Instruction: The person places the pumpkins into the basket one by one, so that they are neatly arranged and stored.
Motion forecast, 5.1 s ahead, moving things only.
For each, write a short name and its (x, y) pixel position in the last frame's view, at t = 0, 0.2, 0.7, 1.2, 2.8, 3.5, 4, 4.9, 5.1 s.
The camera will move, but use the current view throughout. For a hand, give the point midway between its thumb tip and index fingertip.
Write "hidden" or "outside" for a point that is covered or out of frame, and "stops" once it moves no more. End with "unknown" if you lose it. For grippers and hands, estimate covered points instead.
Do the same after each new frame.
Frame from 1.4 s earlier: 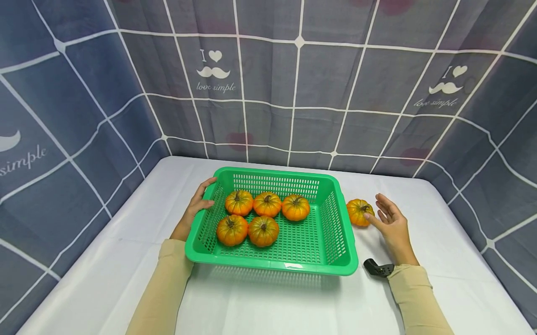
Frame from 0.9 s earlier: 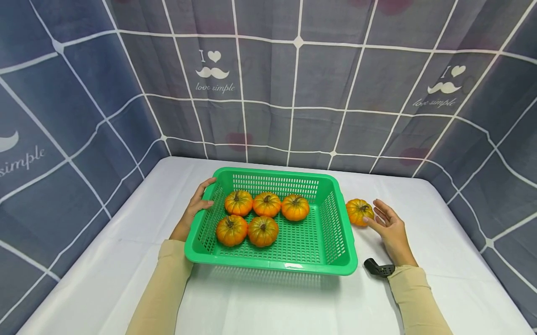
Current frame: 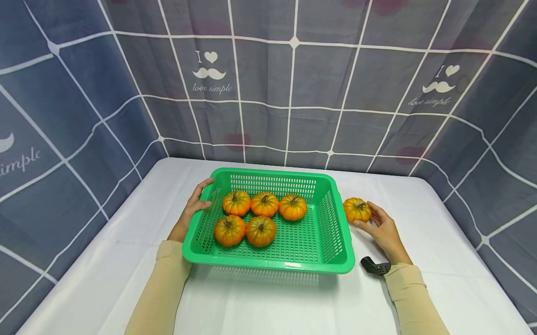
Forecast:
small orange pumpkin: (357, 211) (357, 211) (359, 210) (360, 208) (361, 194) (353, 194) (343, 200) (322, 213) (318, 215)
right hand: (363, 213) (363, 213) (366, 212) (368, 209) (368, 197) (361, 199) (351, 204) (328, 214) (323, 217)

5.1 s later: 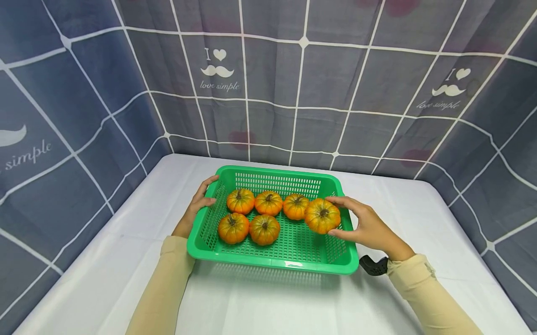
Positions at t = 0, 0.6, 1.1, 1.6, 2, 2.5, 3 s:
small orange pumpkin: (322, 216) (313, 225) (309, 228) (308, 232) (304, 234) (299, 234) (296, 234)
right hand: (327, 218) (317, 226) (313, 228) (311, 232) (306, 234) (304, 233) (303, 231)

